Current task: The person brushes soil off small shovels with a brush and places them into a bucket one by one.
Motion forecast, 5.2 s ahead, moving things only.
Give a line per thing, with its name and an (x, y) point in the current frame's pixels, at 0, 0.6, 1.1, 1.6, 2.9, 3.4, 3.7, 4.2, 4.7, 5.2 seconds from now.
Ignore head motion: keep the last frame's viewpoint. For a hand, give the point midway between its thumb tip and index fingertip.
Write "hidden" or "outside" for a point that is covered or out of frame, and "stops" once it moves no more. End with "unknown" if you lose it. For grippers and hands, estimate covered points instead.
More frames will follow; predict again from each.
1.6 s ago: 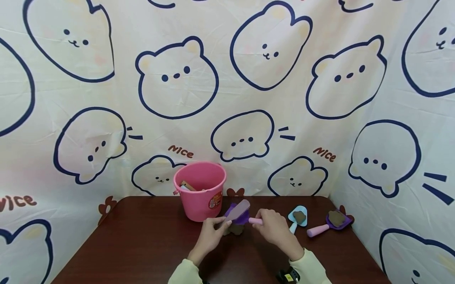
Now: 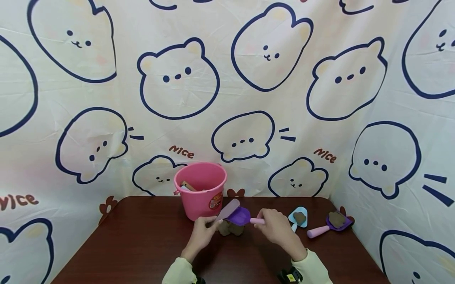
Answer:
pink brush: (227, 211) (221, 209) (222, 208) (225, 207) (238, 209) (235, 210) (231, 209) (224, 208) (223, 208) (231, 207)
purple shovel with pink handle: (246, 219) (249, 215) (254, 214) (255, 211) (243, 215) stops
left hand: (217, 220) (211, 222) (213, 221) (217, 218) (228, 218) (225, 217) (222, 217) (215, 218) (214, 217) (222, 216)

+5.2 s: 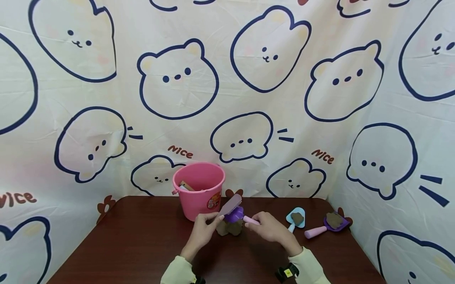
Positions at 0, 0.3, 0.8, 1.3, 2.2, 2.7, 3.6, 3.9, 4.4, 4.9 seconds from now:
pink brush: (229, 207) (237, 211) (231, 209) (223, 208) (223, 206) (235, 208) (227, 207) (224, 207) (218, 206) (216, 208)
left hand: (220, 216) (227, 219) (221, 217) (214, 218) (214, 216) (225, 216) (219, 217) (215, 217) (210, 215) (209, 216)

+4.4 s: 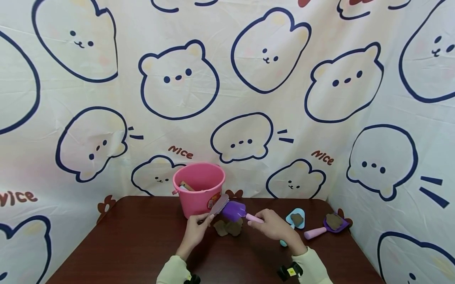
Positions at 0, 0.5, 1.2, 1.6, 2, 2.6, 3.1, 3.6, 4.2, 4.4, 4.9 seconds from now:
purple shovel with pink handle: (242, 214) (242, 208) (233, 189) (220, 176) (213, 175) (217, 178) (217, 177) (214, 178) (188, 186) stops
right hand: (247, 226) (247, 221) (237, 202) (222, 187) (213, 181) (210, 180) (208, 179) (205, 179) (211, 175) (221, 179) (248, 202)

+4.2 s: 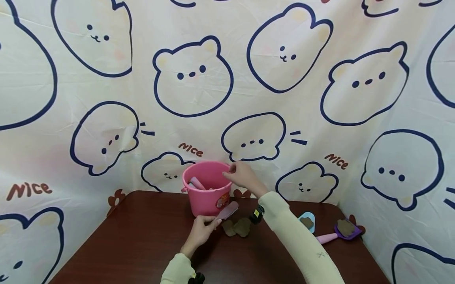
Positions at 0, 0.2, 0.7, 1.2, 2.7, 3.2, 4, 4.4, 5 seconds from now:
pink brush: (225, 212) (226, 213) (226, 213) (227, 214) (227, 214) (228, 215) (228, 214) (231, 212) (238, 208)
purple shovel with pink handle: (339, 233) (339, 233) (339, 233) (339, 233) (343, 229) (343, 229) (328, 215) (305, 207) (271, 212)
left hand: (216, 223) (216, 221) (217, 222) (218, 221) (218, 222) (218, 222) (218, 221) (221, 220) (228, 215)
right hand: (221, 174) (232, 179) (258, 204) (296, 224) (333, 244) (336, 242) (328, 229) (308, 219) (276, 222)

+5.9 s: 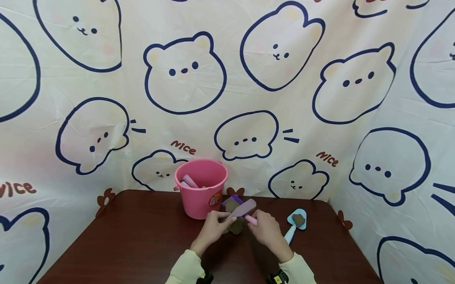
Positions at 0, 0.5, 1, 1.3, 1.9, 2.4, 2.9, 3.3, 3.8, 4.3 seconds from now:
pink brush: (241, 211) (239, 211) (232, 208) (228, 207) (223, 205) (228, 204) (237, 207) (242, 212) (240, 212) (237, 210)
left hand: (232, 217) (229, 217) (222, 215) (217, 214) (213, 213) (218, 211) (227, 215) (231, 219) (230, 219) (227, 217)

